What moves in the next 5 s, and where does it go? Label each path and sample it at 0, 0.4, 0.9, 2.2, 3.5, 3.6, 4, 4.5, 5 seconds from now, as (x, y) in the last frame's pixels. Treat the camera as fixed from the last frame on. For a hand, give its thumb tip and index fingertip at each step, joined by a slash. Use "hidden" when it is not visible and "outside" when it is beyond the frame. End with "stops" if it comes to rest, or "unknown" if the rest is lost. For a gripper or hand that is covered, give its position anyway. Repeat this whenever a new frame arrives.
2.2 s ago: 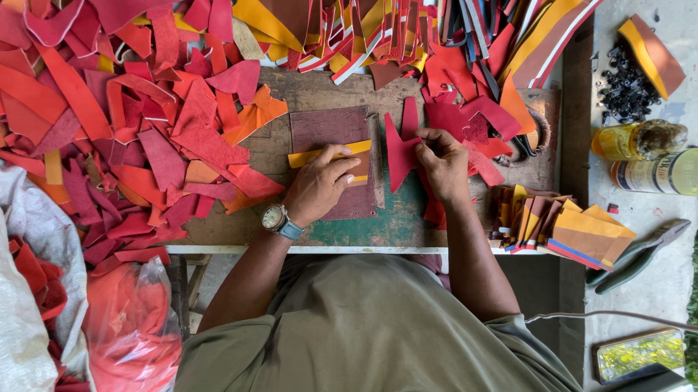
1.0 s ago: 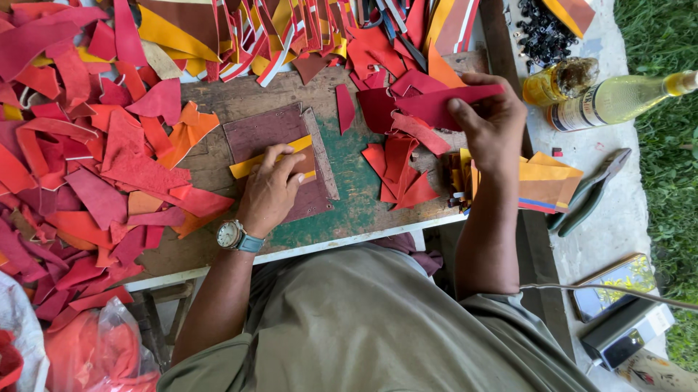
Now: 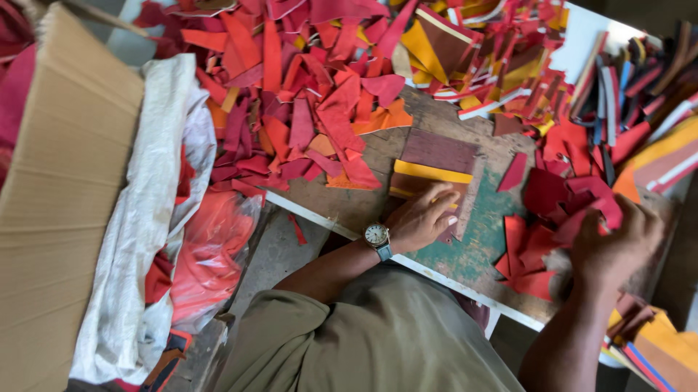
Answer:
heap of red leather scraps: (289, 93) (289, 93) (289, 93) (292, 96) (293, 73) (293, 72) (295, 75) (297, 74) (300, 87)
left hand: (453, 219)/(455, 194) (408, 199)/(405, 196) (377, 125)/(364, 114) (350, 134)/(321, 107) (312, 86)/(311, 86) (309, 111)/(308, 110) (316, 147)/(304, 140) (320, 118)/(324, 101) (338, 107)/(346, 93)
right hand: (600, 221)/(616, 208) (536, 217)/(534, 216) (509, 219)/(512, 216) (505, 215)/(509, 213) (529, 222)/(533, 221) (529, 221)/(532, 220) (521, 217)/(525, 216) (528, 222)/(531, 221) (502, 196)/(508, 192)

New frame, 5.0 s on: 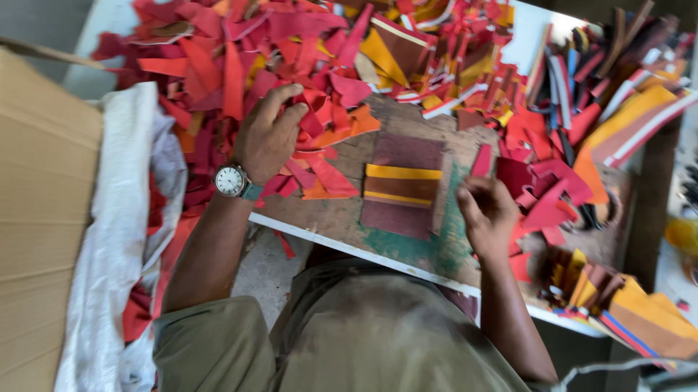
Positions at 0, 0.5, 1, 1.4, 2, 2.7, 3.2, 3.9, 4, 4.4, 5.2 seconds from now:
brown leather panel with two yellow stripes: (401, 185) (401, 185) (401, 185) (401, 185) (401, 185) (401, 185) (398, 174) (400, 175) (401, 175) (406, 175) (447, 188)
small tapered crimson leather strip: (300, 107) (395, 205) (400, 195) (386, 215) (417, 217) (478, 205) (441, 180) (445, 180) (445, 179) (447, 178) (452, 155)
left hand: (297, 120)/(303, 105) (391, 201)/(406, 183) (387, 207)/(387, 167) (369, 209)/(368, 182) (407, 233)/(404, 197) (436, 212)/(439, 203) (422, 190)/(427, 178) (433, 196)/(438, 175) (434, 197)/(438, 175) (427, 186)/(439, 163) (447, 167)/(444, 159)
right hand: (463, 188)/(468, 184) (398, 198)/(400, 175) (401, 199)/(405, 180) (395, 225)/(401, 205) (423, 233)/(426, 222) (474, 222)/(486, 204) (443, 201)/(445, 177) (454, 204)/(464, 186) (447, 203)/(456, 185) (442, 205)/(449, 180) (468, 190)/(468, 175)

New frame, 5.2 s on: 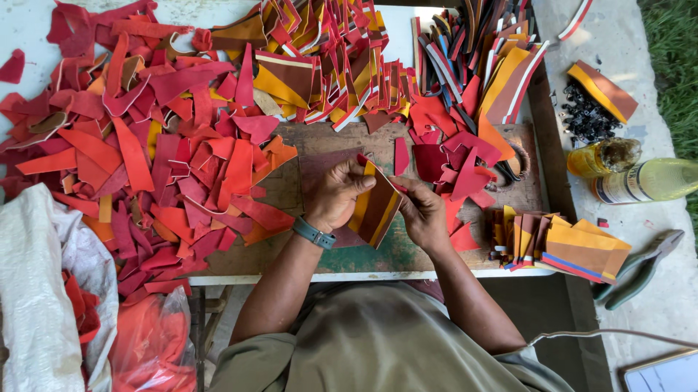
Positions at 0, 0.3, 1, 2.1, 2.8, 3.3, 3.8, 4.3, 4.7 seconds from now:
brown leather panel with two yellow stripes: (375, 205) (377, 205) (346, 210) (354, 203) (353, 201) (357, 200) (354, 197) (349, 197) (335, 204)
small tapered crimson leather strip: (371, 168) (374, 157) (354, 162) (367, 156) (366, 154) (366, 153) (365, 152) (360, 152) (343, 152)
heap of red leather scraps: (147, 152) (147, 152) (147, 152) (98, 149) (82, 148) (92, 151) (77, 130) (71, 136) (74, 144)
orange jagged leather scrap: (275, 157) (275, 157) (275, 157) (275, 157) (275, 157) (275, 157) (218, 112) hidden hidden
beige leather strip: (268, 105) (268, 105) (268, 105) (268, 105) (171, 65) (178, 91) stops
left hand: (371, 181)/(365, 174) (372, 174)/(363, 169) (338, 164)/(321, 137) (274, 118)/(230, 58) (177, 107)/(166, 106) (305, 229)/(299, 189) (223, 139)/(217, 114) (233, 143)/(207, 124) (284, 131)/(267, 101)
right hand: (396, 197)/(392, 182) (398, 189)/(394, 173) (370, 193)/(368, 178) (378, 190)/(378, 173) (376, 188)/(376, 171) (378, 187)/(378, 170) (376, 186)/(375, 170) (371, 184)/(370, 168) (358, 187)/(355, 169)

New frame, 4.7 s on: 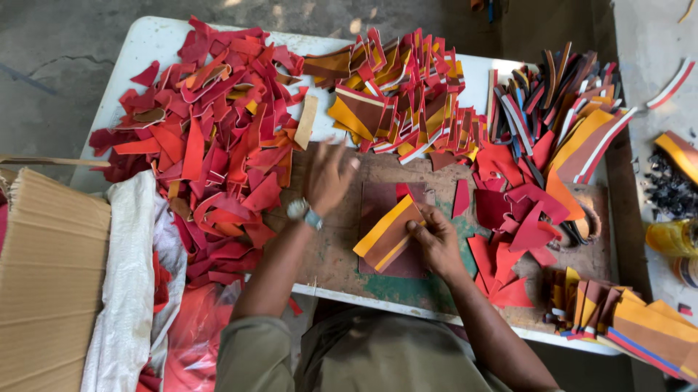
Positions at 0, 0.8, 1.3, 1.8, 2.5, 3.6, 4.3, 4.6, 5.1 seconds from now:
brown leather panel with two yellow stripes: (389, 234) (393, 236) (385, 212) (346, 135) (363, 117) (354, 132) stops
small tapered crimson leather strip: (404, 191) (407, 196) (386, 190) (373, 110) hidden hidden hidden hidden hidden
brown leather panel with yellow, white and red stripes: hidden hidden hidden hidden (594, 141) (592, 143) (461, 203) (397, 229) (395, 233)
heap of red leather scraps: (202, 147) (198, 127) (227, 144) stops
beige leather strip: (306, 121) (285, 87) (287, 116) stops
left hand: (356, 163)/(348, 137) (300, 108)/(291, 84) (391, 202)/(386, 200) (359, 133)/(362, 118) (370, 120)/(352, 81) (383, 220)/(370, 190) (374, 206)/(375, 190) (367, 227)/(361, 224) (362, 219)/(358, 214)
right hand: (411, 224)/(411, 208) (415, 222)/(415, 209) (395, 212)/(400, 193) (406, 229)/(413, 203) (410, 238)/(407, 224) (570, 160)/(609, 156) (483, 196)/(481, 188) (422, 251)/(430, 226) (426, 257)/(428, 245)

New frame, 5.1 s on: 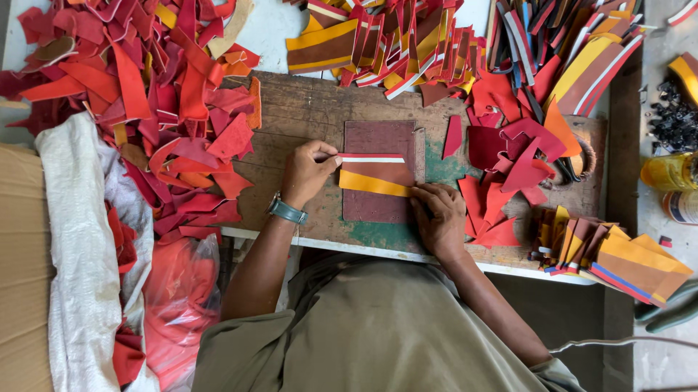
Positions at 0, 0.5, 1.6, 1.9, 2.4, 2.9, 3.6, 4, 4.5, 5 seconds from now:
red triangular leather scrap: (499, 234) (499, 234) (499, 234) (499, 234) (499, 225) (494, 223) (415, 164) stops
left hand: (339, 158)/(334, 152) (319, 143)/(310, 128) (382, 176)/(385, 163) (381, 184)/(386, 166) (393, 194)/(397, 159) (390, 173)/(381, 161) (398, 190)/(386, 165) (400, 190)/(391, 154) (398, 190)/(399, 157) (396, 188)/(397, 159)
right hand: (412, 199)/(413, 186) (417, 234)/(415, 223) (418, 231)/(415, 195) (489, 237)/(505, 212) (487, 237)/(516, 208) (498, 235)/(511, 223) (422, 157)/(427, 147) (417, 160)/(420, 145) (414, 162)/(426, 143) (413, 151)/(424, 144)

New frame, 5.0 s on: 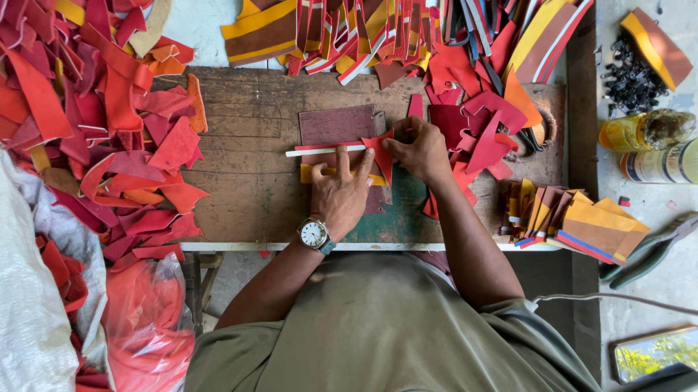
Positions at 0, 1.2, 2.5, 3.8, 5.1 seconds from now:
red triangular leather scrap: (382, 151) (412, 125) stops
red notched leather scrap: hidden (451, 175) (373, 152) stops
right hand: (384, 140)/(395, 130) (450, 183)/(460, 168) (385, 146)/(390, 129) (388, 175)/(398, 142) (387, 169)/(408, 130)

